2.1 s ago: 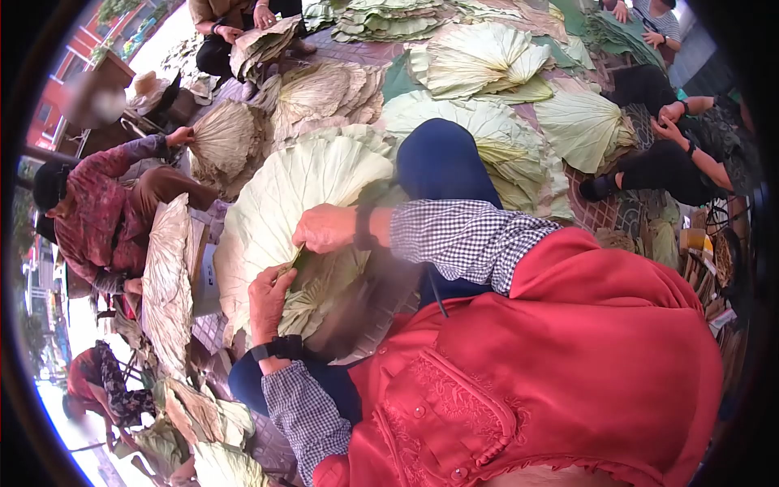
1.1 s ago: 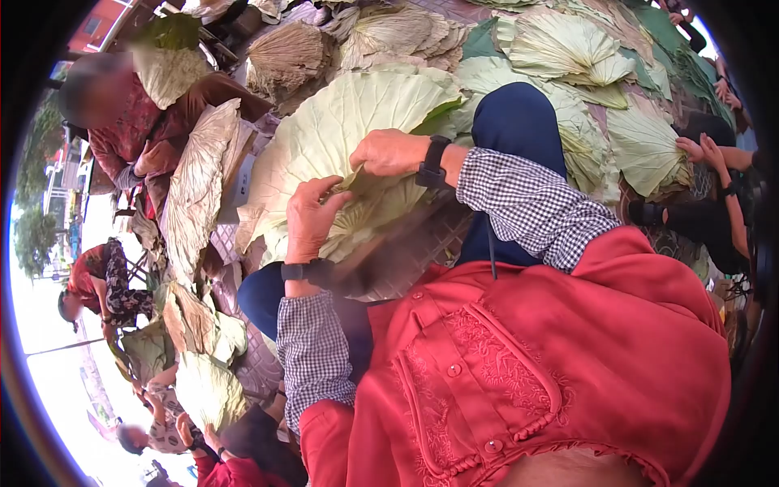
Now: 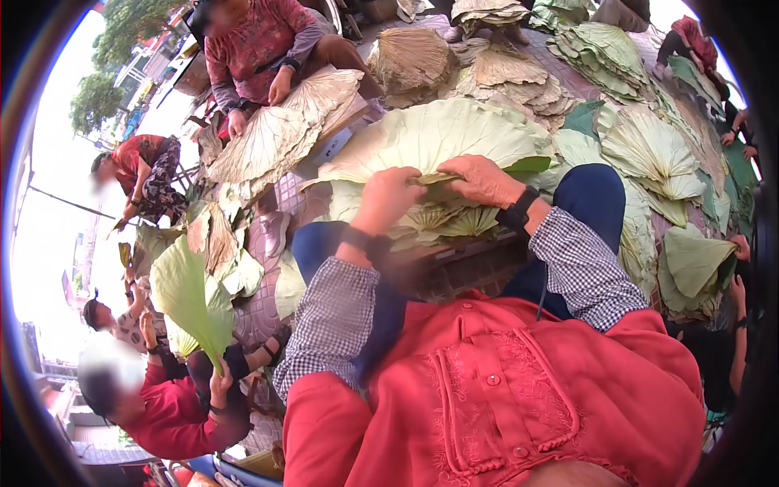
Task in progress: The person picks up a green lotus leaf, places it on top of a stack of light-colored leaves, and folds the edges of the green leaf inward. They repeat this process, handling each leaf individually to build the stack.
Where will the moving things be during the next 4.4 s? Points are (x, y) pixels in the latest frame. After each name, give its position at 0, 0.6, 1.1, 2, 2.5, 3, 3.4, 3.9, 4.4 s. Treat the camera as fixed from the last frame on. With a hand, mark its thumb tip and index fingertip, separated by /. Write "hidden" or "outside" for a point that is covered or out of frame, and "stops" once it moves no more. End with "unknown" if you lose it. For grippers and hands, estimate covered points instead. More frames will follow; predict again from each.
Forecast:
pale green folded lotus leaf: (432, 141) (312, 192) (282, 232) (286, 273) stops
pale green folded lotus leaf: hidden (422, 155) (422, 155) (422, 155) (427, 145) (399, 153) (392, 154) (391, 154) (403, 150)
left hand: (420, 188)/(416, 175) (260, 229)/(252, 221) (241, 257)/(235, 252) (286, 206)/(280, 191) (426, 219)/(429, 178) (429, 192)/(418, 180) (432, 185)/(414, 181) (422, 182)/(412, 175) (392, 185)/(397, 180)
right hand: (451, 185)/(443, 173) (448, 177)/(447, 154) (448, 189)/(446, 170) (451, 196)/(448, 171) (460, 199)/(453, 170) (449, 190)/(439, 170) (458, 181)/(441, 160) (454, 170)/(442, 163) (460, 176)/(448, 171)

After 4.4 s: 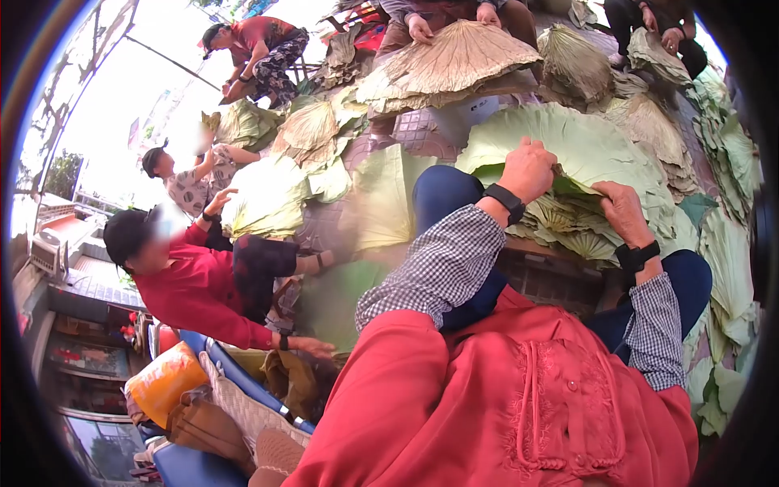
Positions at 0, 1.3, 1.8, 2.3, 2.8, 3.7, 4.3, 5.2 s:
pale green folded lotus leaf: (570, 146) (388, 168) (405, 217) (405, 217) (405, 217) (405, 217) hidden hidden
pale green folded lotus leaf: hidden (556, 152) (556, 152) (586, 156) (600, 154) (482, 119) (388, 152) (448, 160)
left hand: (547, 172)/(552, 170) (391, 202)/(375, 185) (418, 145)/(412, 134) (549, 205)/(566, 167) (560, 166)/(558, 161) (418, 104)/(422, 109) (383, 182)/(375, 173) (562, 202)/(564, 174)
right hand: (606, 199)/(598, 189) (591, 199)/(590, 181) (589, 205)/(590, 188) (596, 213)/(600, 200) (592, 208)/(595, 201) (591, 213)/(596, 203) (589, 212)/(591, 197) (597, 208)/(601, 197)

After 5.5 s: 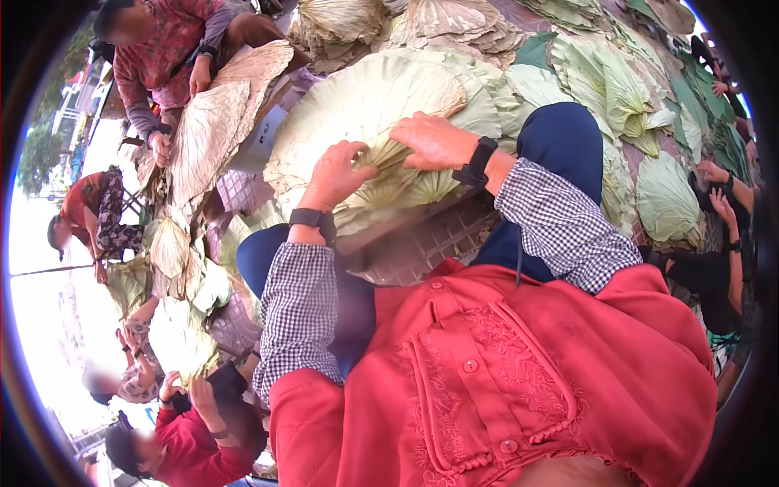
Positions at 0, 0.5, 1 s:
pale lotus leaf with brown edge: (363, 112) (362, 107) (323, 139)
left hand: (374, 170)/(365, 152) (364, 162)/(356, 150) (251, 162)/(255, 160)
right hand: (413, 160)/(400, 140) (400, 129)/(400, 128) (386, 125)/(386, 120)

